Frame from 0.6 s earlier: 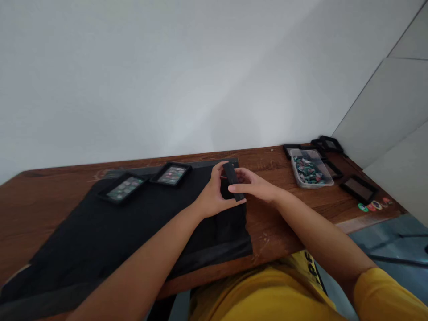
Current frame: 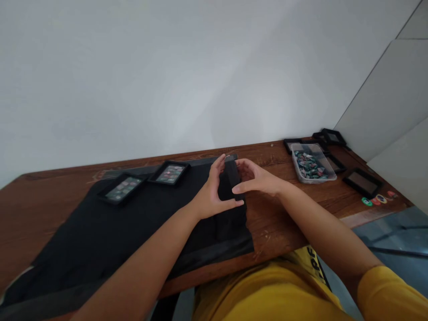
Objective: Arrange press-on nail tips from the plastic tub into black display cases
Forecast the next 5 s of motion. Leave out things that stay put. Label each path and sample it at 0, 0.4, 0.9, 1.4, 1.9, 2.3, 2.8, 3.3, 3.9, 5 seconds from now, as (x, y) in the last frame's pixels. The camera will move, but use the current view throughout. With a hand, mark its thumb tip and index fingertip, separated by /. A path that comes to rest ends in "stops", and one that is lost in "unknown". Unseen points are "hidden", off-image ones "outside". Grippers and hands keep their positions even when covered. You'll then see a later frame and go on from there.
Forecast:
black hinged display case: (231, 178) (233, 175) (233, 178) (232, 179) (238, 174) (248, 178) (248, 176) (247, 175) (250, 177) (250, 177)
left hand: (241, 201)/(226, 155) (230, 184)/(224, 161) (235, 190)/(231, 162) (233, 187)/(228, 171) (231, 186)/(226, 172) (240, 195)/(232, 190) (244, 199)/(245, 187) (245, 196)/(243, 197) (248, 196)/(248, 200) (244, 185)/(243, 169)
right hand: (230, 192)/(231, 167) (232, 195)/(228, 168) (232, 201)/(224, 175) (231, 198)/(226, 180) (246, 167)/(239, 164) (250, 162)/(246, 163) (249, 159)/(247, 156) (253, 153)/(254, 145) (299, 162)/(295, 159) (239, 172)/(237, 173)

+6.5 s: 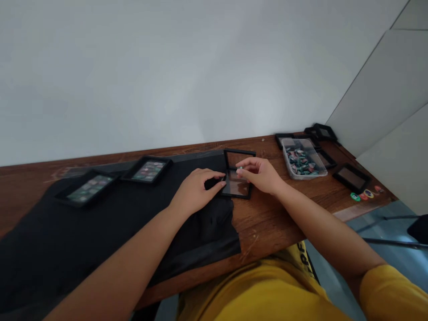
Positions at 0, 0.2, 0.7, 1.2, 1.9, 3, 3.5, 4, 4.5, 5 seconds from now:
green press-on nail tip: (239, 170) (239, 171) (238, 174) (238, 175) (241, 177) stops
left hand: (225, 181)/(226, 176) (219, 178)/(224, 176) (221, 180)/(224, 177) (229, 174)/(227, 181) (232, 178)/(229, 176) (237, 184)/(236, 184) (231, 179)/(231, 183) (233, 180)/(235, 182) (232, 182)/(231, 169) (232, 181)/(233, 177)
right hand: (234, 172)/(235, 169) (235, 175)/(234, 171) (237, 181)/(231, 173) (237, 180)/(231, 177) (241, 177)/(243, 185) (242, 180)/(240, 181) (243, 185)/(239, 179) (243, 187)/(241, 182) (239, 182)/(238, 176) (241, 185)/(241, 179)

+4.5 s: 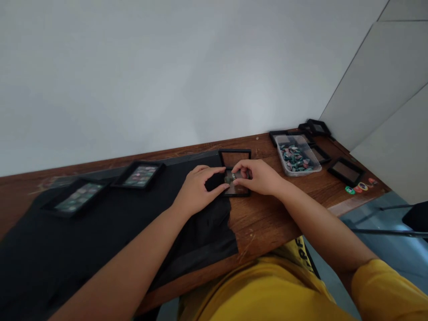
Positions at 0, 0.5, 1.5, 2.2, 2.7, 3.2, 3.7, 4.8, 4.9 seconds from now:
left hand: (227, 182)/(226, 169) (228, 181)/(229, 177) (228, 176)/(230, 172) (232, 181)/(233, 178) (229, 182)/(229, 178) (230, 183)/(230, 180) (227, 179)/(225, 180) (218, 184)/(222, 177) (219, 183)/(223, 177)
right hand: (234, 182)/(233, 175) (236, 185)/(236, 179) (232, 175)/(233, 167) (229, 177)/(229, 169) (240, 185)/(241, 180) stops

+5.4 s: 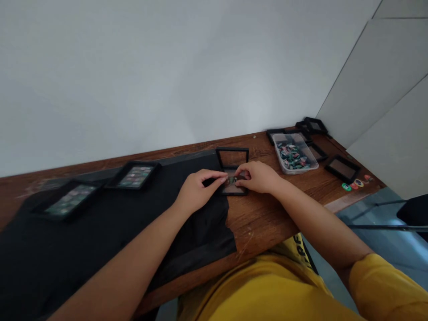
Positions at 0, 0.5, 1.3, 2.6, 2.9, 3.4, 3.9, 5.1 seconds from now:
left hand: (225, 176)/(226, 176) (225, 178)/(226, 177) (219, 182)/(222, 184) (228, 183)/(227, 177) (230, 184)/(228, 177) (229, 181)/(228, 176) (229, 178)/(228, 175) (223, 181)/(225, 174)
right hand: (237, 184)/(236, 178) (237, 184)/(236, 178) (235, 185)/(235, 179) (235, 185)/(234, 179) (235, 185)/(234, 178) (233, 186)/(232, 179) (233, 185)/(233, 179) (228, 181)/(229, 176)

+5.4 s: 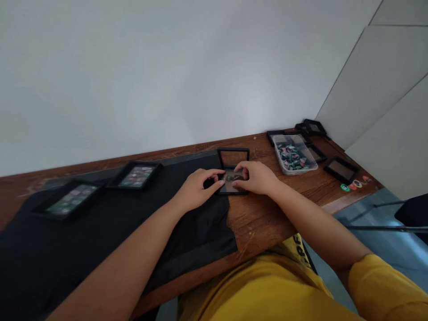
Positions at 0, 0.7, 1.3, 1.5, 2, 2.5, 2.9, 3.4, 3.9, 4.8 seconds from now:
right hand: (234, 184)/(234, 175) (234, 182)/(231, 172) (233, 183)/(229, 171) (232, 181)/(229, 169) (233, 183)/(228, 172) (231, 180)/(229, 167) (226, 177)/(225, 164) (224, 181)/(221, 165) (230, 179)/(228, 166) (233, 180)/(230, 168)

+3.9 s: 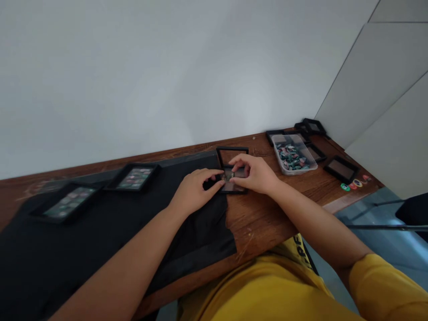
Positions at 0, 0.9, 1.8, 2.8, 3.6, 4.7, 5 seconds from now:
dark teal press-on nail tip: hidden hidden hidden (229, 178) (221, 171) (219, 173) (226, 180)
left hand: (223, 180)/(223, 173) (222, 179)/(220, 178) (222, 180)/(221, 177) (222, 179)/(220, 173) (214, 172)/(219, 171) (214, 174)/(216, 174) (222, 180)/(223, 181)
right hand: (230, 180)/(227, 166) (232, 180)/(229, 169) (286, 158)/(283, 154) (228, 178)/(232, 177) (234, 174)/(237, 176) (240, 182)/(239, 175) (229, 189)/(228, 179)

